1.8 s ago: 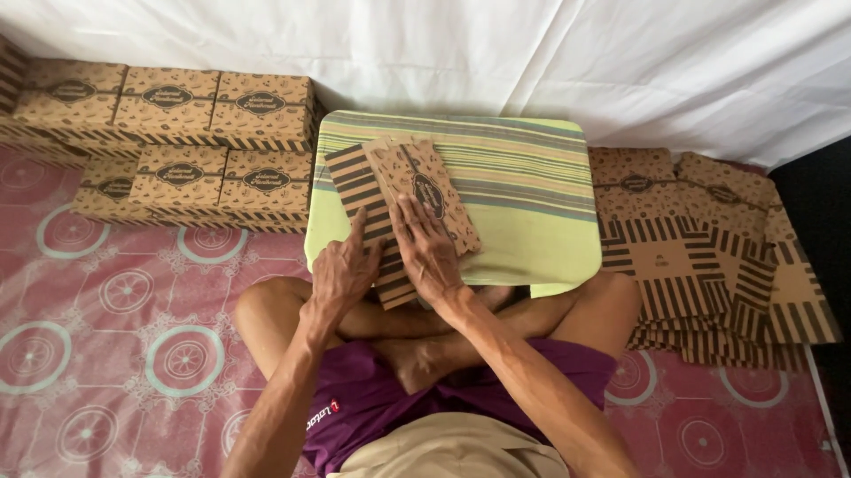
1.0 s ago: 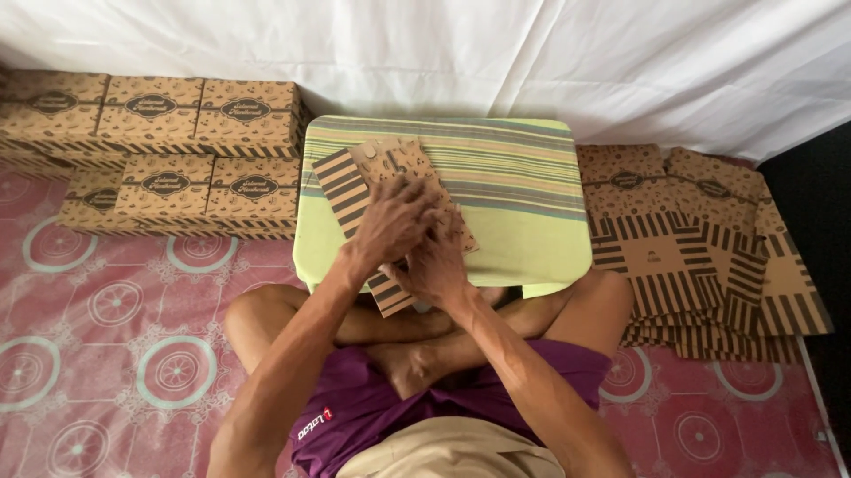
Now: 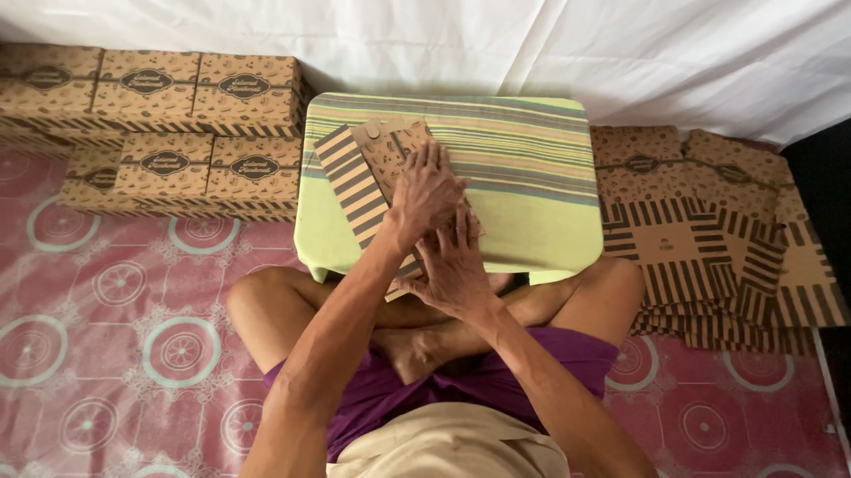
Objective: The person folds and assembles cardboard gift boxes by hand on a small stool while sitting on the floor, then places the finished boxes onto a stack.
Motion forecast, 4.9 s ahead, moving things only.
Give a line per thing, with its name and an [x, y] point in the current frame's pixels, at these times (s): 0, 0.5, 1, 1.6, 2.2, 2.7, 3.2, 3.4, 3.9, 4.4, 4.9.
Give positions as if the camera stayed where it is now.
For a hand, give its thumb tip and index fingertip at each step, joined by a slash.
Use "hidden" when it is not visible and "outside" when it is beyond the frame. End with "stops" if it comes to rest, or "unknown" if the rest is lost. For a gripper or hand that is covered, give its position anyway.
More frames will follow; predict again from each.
left hand: [469, 182]/[443, 148] [484, 230]/[466, 194] [436, 174]/[427, 146] [460, 202]/[438, 181] [428, 147]/[415, 148] [417, 115]/[412, 117] [425, 185]/[414, 153] stops
right hand: [386, 291]/[412, 230] [399, 274]/[416, 223] [404, 304]/[423, 234] [408, 305]/[426, 234] [411, 305]/[427, 235] [411, 301]/[430, 236] [427, 234]/[435, 190] [417, 196]/[424, 159] [415, 169]/[416, 141] [456, 226]/[447, 190] [485, 277]/[468, 233]

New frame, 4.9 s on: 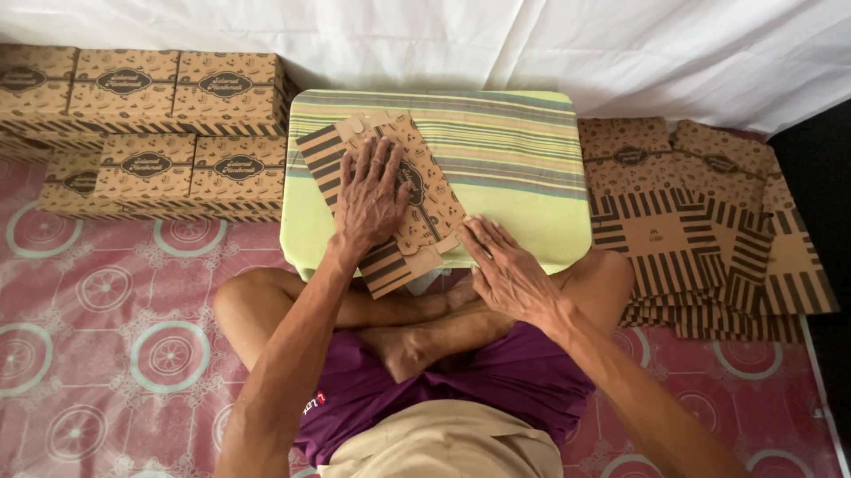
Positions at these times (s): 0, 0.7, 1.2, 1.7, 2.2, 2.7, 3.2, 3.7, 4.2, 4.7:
printed brown cardboard box blank: [382, 200] [380, 201] [382, 200] [404, 192] [420, 204] [416, 206] [417, 203] [419, 194] stops
left hand: [411, 184]/[400, 146] [360, 204]/[347, 171] [407, 287]/[372, 241] [350, 278]/[331, 252] [317, 275]/[316, 272] [337, 309]/[319, 283] [349, 288]/[354, 273] [349, 237]/[342, 230] [347, 227]/[347, 216] [360, 260]/[347, 234]
right hand: [475, 274]/[456, 230] [414, 262]/[423, 198] [433, 236]/[434, 194] [506, 184]/[519, 148] [549, 234]/[546, 243] [541, 255]/[533, 240] [531, 255]/[523, 246] [526, 235]/[521, 228] [491, 261]/[488, 246] [455, 255]/[457, 250]

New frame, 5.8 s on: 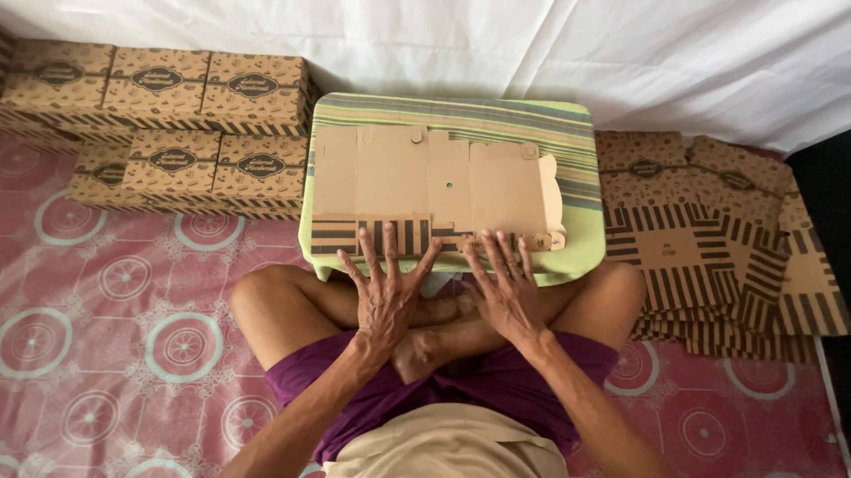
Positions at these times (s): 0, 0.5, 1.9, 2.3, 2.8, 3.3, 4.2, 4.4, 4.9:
left hand: [408, 266]/[442, 238] [401, 268]/[441, 240] [400, 268]/[441, 240] [399, 269]/[439, 240] [399, 271]/[445, 240] [372, 267]/[416, 241] [389, 258]/[425, 242] [369, 261]/[409, 244] [391, 267]/[421, 236]
right hand: [467, 281]/[466, 247] [496, 284]/[499, 249] [562, 255]/[572, 233] [514, 274]/[526, 245] [453, 295]/[461, 244] [458, 297]/[464, 245] [459, 296]/[463, 245] [467, 298]/[469, 247] [448, 297]/[455, 241]

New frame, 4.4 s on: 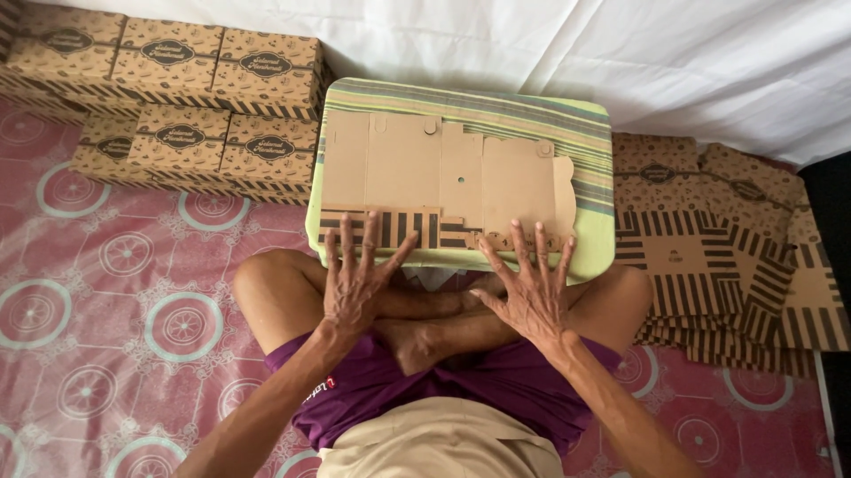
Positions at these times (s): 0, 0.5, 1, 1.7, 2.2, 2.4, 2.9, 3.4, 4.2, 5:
left hand: [375, 251]/[417, 236] [397, 259]/[431, 229] [361, 252]/[398, 228] [424, 266]/[454, 227] [372, 247]/[404, 231] [338, 264]/[378, 226] [412, 274]/[455, 237] [387, 266]/[427, 240] [338, 270]/[377, 234] [413, 272]/[459, 243]
right hand: [472, 293]/[479, 242] [454, 291]/[465, 235] [471, 289]/[476, 237] [453, 287]/[460, 232] [475, 285]/[478, 237] [475, 286]/[479, 238] [456, 288]/[463, 233] [478, 287]/[483, 238] [495, 297]/[497, 257] [508, 284]/[523, 245]

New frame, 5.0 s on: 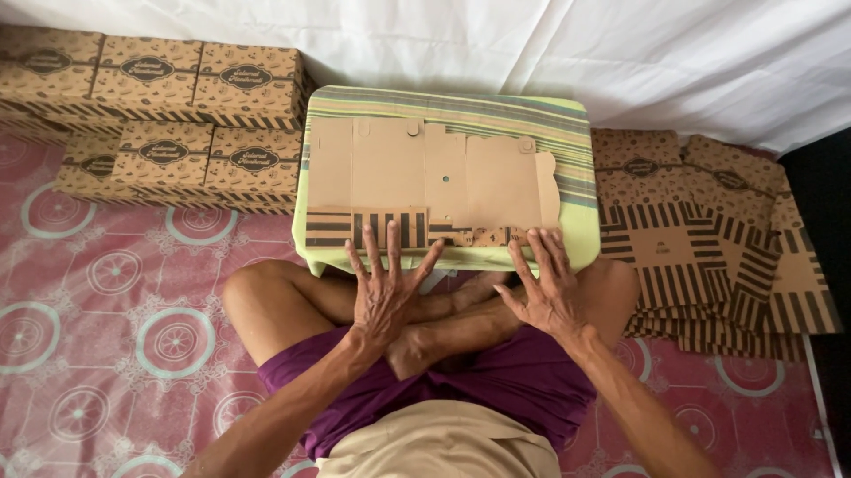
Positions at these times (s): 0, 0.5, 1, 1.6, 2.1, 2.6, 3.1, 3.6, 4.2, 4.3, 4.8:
left hand: [402, 274]/[445, 244] [402, 268]/[447, 235] [397, 267]/[447, 233] [396, 268]/[447, 234] [402, 264]/[446, 235] [398, 265]/[447, 234] [388, 266]/[432, 231] [384, 267]/[399, 226] [372, 154]/[367, 113] [378, 153]/[373, 108] [368, 153]/[371, 112]
right hand: [496, 282]/[508, 243] [502, 280]/[513, 244] [502, 278]/[512, 243] [493, 292]/[502, 246] [510, 283]/[529, 248] [493, 288]/[520, 242] [499, 286]/[518, 238] [518, 279]/[543, 239] [551, 182]/[568, 157] [548, 193]/[559, 165] [514, 189]/[517, 143]

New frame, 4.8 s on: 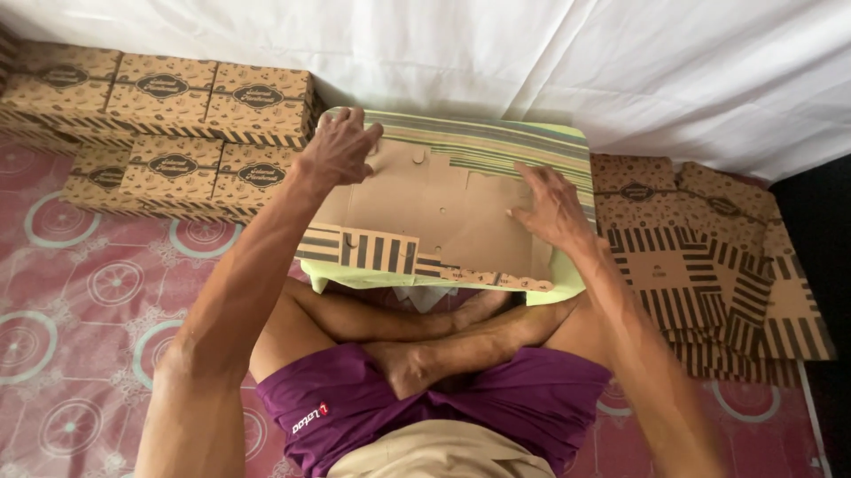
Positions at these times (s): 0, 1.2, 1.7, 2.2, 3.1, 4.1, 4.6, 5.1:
left hand: [372, 173]/[376, 134] [411, 217]/[395, 198] [418, 223]/[397, 194] [409, 227]/[398, 190] [421, 230]/[416, 189] [390, 205]/[371, 175] [418, 215]/[413, 183] [412, 212]/[402, 183]
right hand: [513, 212]/[517, 168] [479, 228]/[484, 203] [446, 229]/[459, 199] [467, 235]/[474, 200] [422, 242]/[417, 192] [440, 224]/[438, 189] [418, 231]/[420, 188] [425, 232]/[429, 192]

